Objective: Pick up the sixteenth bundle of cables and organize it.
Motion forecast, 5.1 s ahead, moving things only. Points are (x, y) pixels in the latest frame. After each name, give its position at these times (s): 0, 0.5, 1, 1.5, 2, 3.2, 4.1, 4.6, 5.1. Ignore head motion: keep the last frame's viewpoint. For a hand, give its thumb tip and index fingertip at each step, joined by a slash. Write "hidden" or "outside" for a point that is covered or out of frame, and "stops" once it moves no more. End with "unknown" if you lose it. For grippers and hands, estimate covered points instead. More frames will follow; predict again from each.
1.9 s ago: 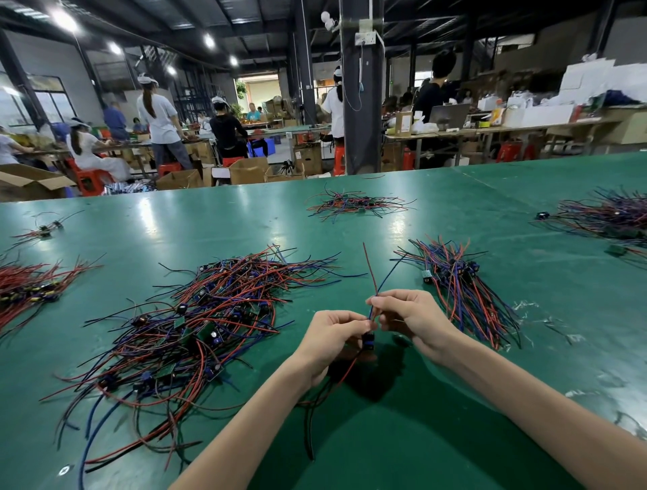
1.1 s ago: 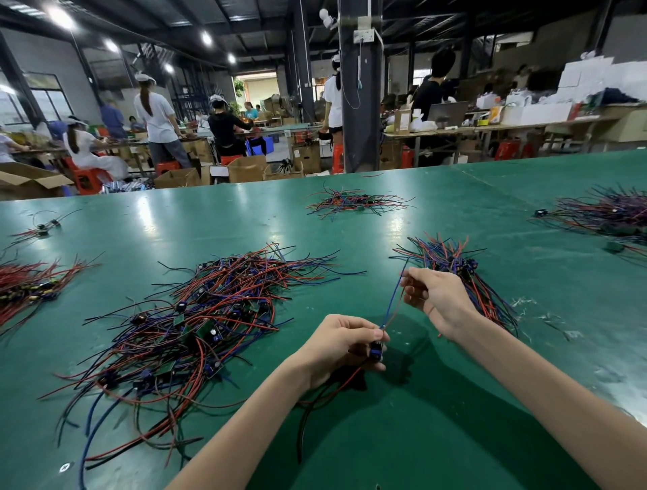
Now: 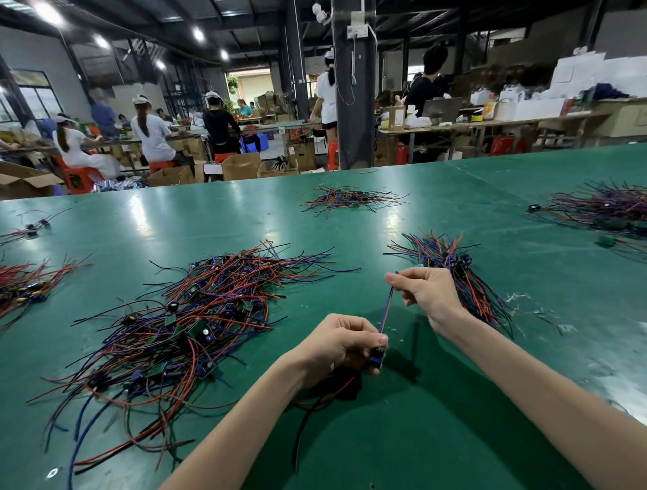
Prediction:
small circuit board with red, blue and black wires: (376, 356) (355, 340) (353, 336) (361, 333) (374, 351) (363, 324) (358, 335) (369, 361) (362, 354)
left hand: (386, 342)/(380, 349) (363, 328)/(355, 337) (367, 325)/(353, 330) (367, 317)/(357, 327) (388, 335)/(376, 340) (366, 303)/(367, 312) (371, 317)/(371, 328) (386, 344)/(377, 357) (379, 339)/(368, 350)
right hand: (384, 276)/(392, 284) (392, 261)/(393, 268) (375, 278)/(373, 291) (373, 288)/(380, 300) (378, 275)/(384, 284) (373, 285)/(378, 296) (397, 258)/(405, 271) (391, 264)/(390, 273) (395, 266)/(394, 277)

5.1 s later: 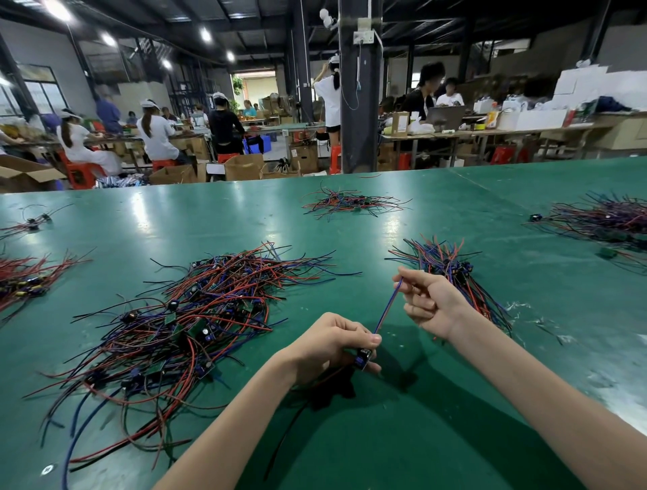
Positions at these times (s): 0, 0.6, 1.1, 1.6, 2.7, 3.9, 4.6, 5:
small circuit board with red, blue and black wires: (362, 359) (357, 351) (335, 315) (338, 309) (334, 298) (342, 291) (341, 293) (322, 286)
left hand: (379, 344)/(369, 354) (374, 334)/(365, 346) (344, 289)/(341, 305) (341, 284)/(343, 298) (340, 291)/(338, 283) (348, 302)/(352, 301) (353, 304)/(350, 309) (332, 292)/(330, 297)
right hand: (397, 271)/(395, 282) (396, 273)/(394, 285) (339, 321)/(334, 329) (332, 323)/(333, 329) (345, 336)/(338, 335) (342, 313)/(347, 339) (341, 321)/(335, 339) (337, 334)/(334, 346)

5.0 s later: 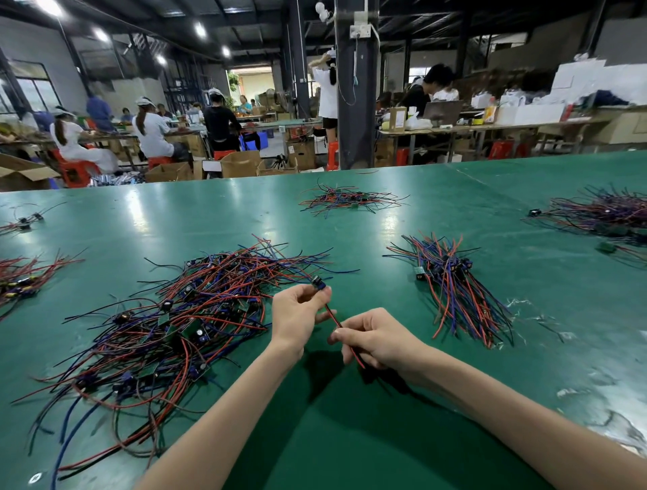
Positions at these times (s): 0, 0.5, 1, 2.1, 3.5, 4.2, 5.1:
small circuit board with red, blue and black wires: (318, 284) (315, 273) (311, 273) (309, 261) (311, 273) (351, 292) (448, 273)
left hand: (329, 290)/(328, 296) (324, 277)/(325, 284) (320, 275)/(321, 281) (319, 264)/(317, 269) (324, 280)/(322, 287) (363, 303)/(366, 300) (355, 300)/(362, 305)
right hand: (335, 333)/(331, 346) (347, 320)/(337, 332) (351, 324)/(343, 331) (359, 335)/(350, 339) (382, 323)/(372, 323) (356, 323)/(364, 330) (452, 282)/(456, 293)

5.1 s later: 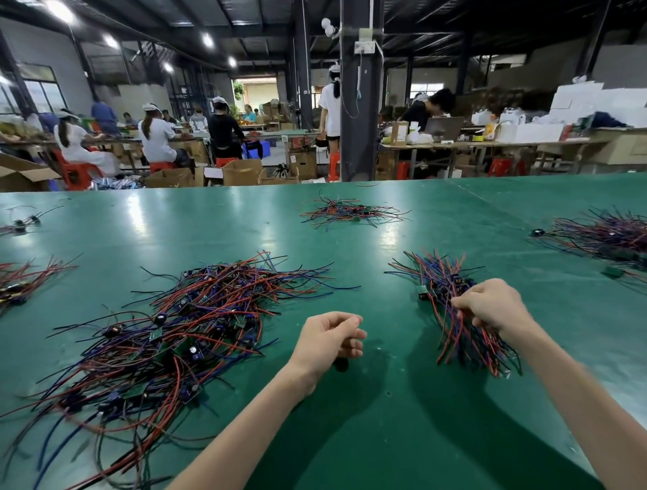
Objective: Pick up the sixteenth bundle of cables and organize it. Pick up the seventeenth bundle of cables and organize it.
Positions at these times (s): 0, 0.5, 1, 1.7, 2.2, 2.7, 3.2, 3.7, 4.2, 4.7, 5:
small circuit board with red, blue and black wires: hidden hidden hidden (302, 317) (330, 327) (347, 328) (356, 324) (351, 319) (356, 327) (367, 340) (364, 346)
left hand: (356, 321)/(363, 326) (220, 309)/(210, 298) (224, 284)/(221, 282) (293, 313)/(286, 307) (325, 325)/(339, 312) (341, 332)/(350, 329) (342, 344)/(348, 330) (341, 312)/(351, 317) (356, 328)/(361, 332) (371, 347)/(371, 340) (369, 333)/(371, 342)
right hand: (456, 304)/(459, 316) (405, 310)/(404, 303) (383, 326)/(379, 326) (383, 329)/(379, 329) (376, 331)/(373, 331) (357, 321)/(355, 322) (366, 331)/(362, 327) (369, 319)/(362, 318) (365, 314)/(370, 329) (364, 327)/(362, 325) (364, 327)/(367, 323)

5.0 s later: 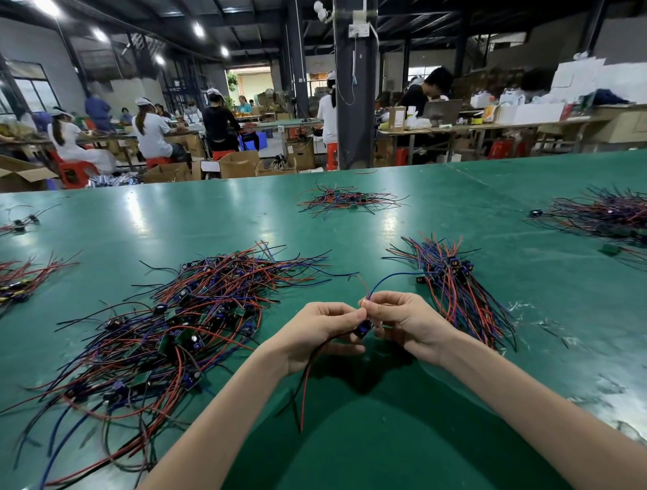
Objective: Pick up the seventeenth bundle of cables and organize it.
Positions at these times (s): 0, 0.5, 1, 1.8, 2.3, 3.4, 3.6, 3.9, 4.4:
small circuit board with red, blue and black wires: (362, 328) (365, 334) (364, 341) (364, 346) (364, 350) (362, 347) (361, 344) (376, 363) (381, 362)
left hand: (366, 315)/(368, 324) (372, 321)/(378, 324) (372, 326)/(377, 327) (378, 327)/(375, 338) (380, 332)/(374, 341) (378, 322)/(369, 331) (377, 321)/(370, 334) (393, 340)/(389, 348) (401, 338)/(398, 345)
right hand: (361, 310)/(364, 306) (358, 305)/(366, 307) (357, 304)/(368, 305) (381, 277)/(394, 283) (389, 272)/(395, 281) (391, 268)/(392, 282) (401, 264)/(401, 275) (403, 267)/(405, 277) (397, 273)/(398, 285)

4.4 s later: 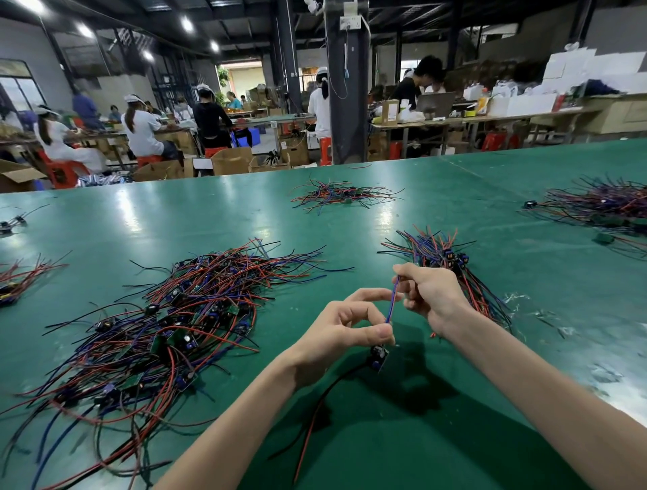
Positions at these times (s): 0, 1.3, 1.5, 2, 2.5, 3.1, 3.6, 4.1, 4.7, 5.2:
small circuit board with red, blue and black wires: (377, 358) (362, 343) (366, 349) (363, 354) (365, 358) (366, 363) (359, 331) (334, 303) (345, 300) (339, 298)
left hand: (396, 333)/(394, 340) (372, 319)/(372, 339) (378, 327)/(376, 346) (376, 336)/(374, 352) (382, 339)/(377, 355) (376, 340)/(372, 357) (363, 307)/(367, 325) (324, 284)/(333, 291) (353, 311)/(348, 290) (350, 305)/(344, 283)
right hand: (392, 267)/(393, 280) (383, 262)/(372, 281) (379, 270)/(373, 282) (381, 278)/(384, 285) (387, 281)/(380, 279) (384, 283)/(375, 281) (377, 269)/(370, 279) (332, 324)/(334, 326) (349, 328)/(341, 331) (344, 330)/(341, 341)

